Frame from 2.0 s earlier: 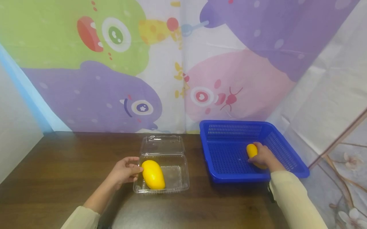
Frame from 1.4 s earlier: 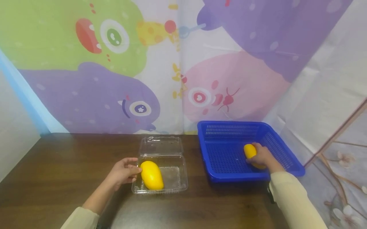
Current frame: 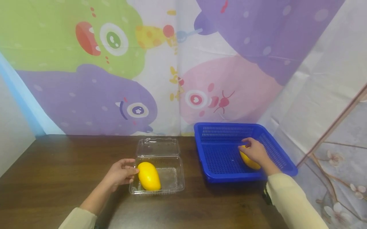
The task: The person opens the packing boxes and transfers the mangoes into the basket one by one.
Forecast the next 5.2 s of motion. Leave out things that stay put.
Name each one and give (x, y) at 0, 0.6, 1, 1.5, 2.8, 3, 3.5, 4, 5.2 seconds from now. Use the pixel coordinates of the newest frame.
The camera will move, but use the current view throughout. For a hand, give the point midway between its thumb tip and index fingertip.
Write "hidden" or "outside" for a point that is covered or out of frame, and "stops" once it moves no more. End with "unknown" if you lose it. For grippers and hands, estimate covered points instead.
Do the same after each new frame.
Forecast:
right hand: (236, 142) (232, 142) (228, 142) (224, 143) (212, 145) (211, 145) (206, 147) (202, 146) (193, 147)

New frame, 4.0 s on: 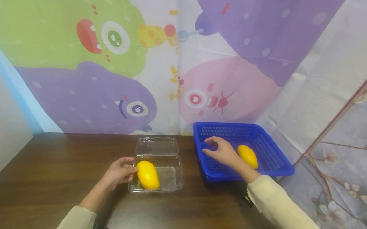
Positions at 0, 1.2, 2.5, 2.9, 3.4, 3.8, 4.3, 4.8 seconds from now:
right hand: (201, 145) (192, 146) (178, 149) (173, 151) (167, 155) (164, 159) (158, 162) (153, 164)

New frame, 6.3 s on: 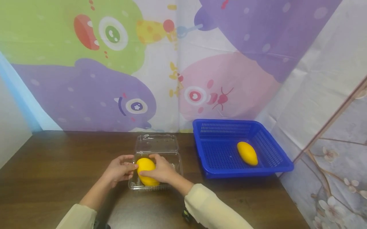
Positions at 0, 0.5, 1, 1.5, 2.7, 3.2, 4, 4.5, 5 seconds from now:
yellow mango: (148, 172) (147, 172) (147, 172) (147, 172) (154, 165) (159, 159) (166, 152) (172, 149) (176, 147)
right hand: (145, 161) (143, 163) (142, 165) (143, 167) (151, 160) (154, 154) (161, 148) (166, 144) (170, 142)

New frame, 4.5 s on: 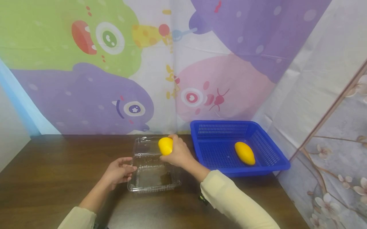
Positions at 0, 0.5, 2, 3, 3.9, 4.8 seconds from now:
yellow mango: (170, 150) (174, 148) (191, 142) (202, 140) (213, 141) (223, 148)
right hand: (164, 145) (168, 143) (184, 137) (194, 135) (206, 136) (216, 142)

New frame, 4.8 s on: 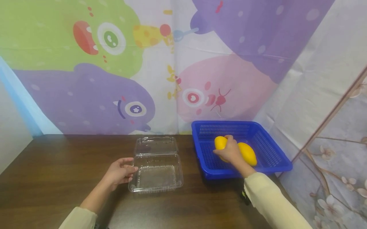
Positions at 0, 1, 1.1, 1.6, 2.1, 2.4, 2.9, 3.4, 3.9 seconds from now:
yellow mango: (224, 148) (229, 150) stops
right hand: (217, 142) (222, 145) stops

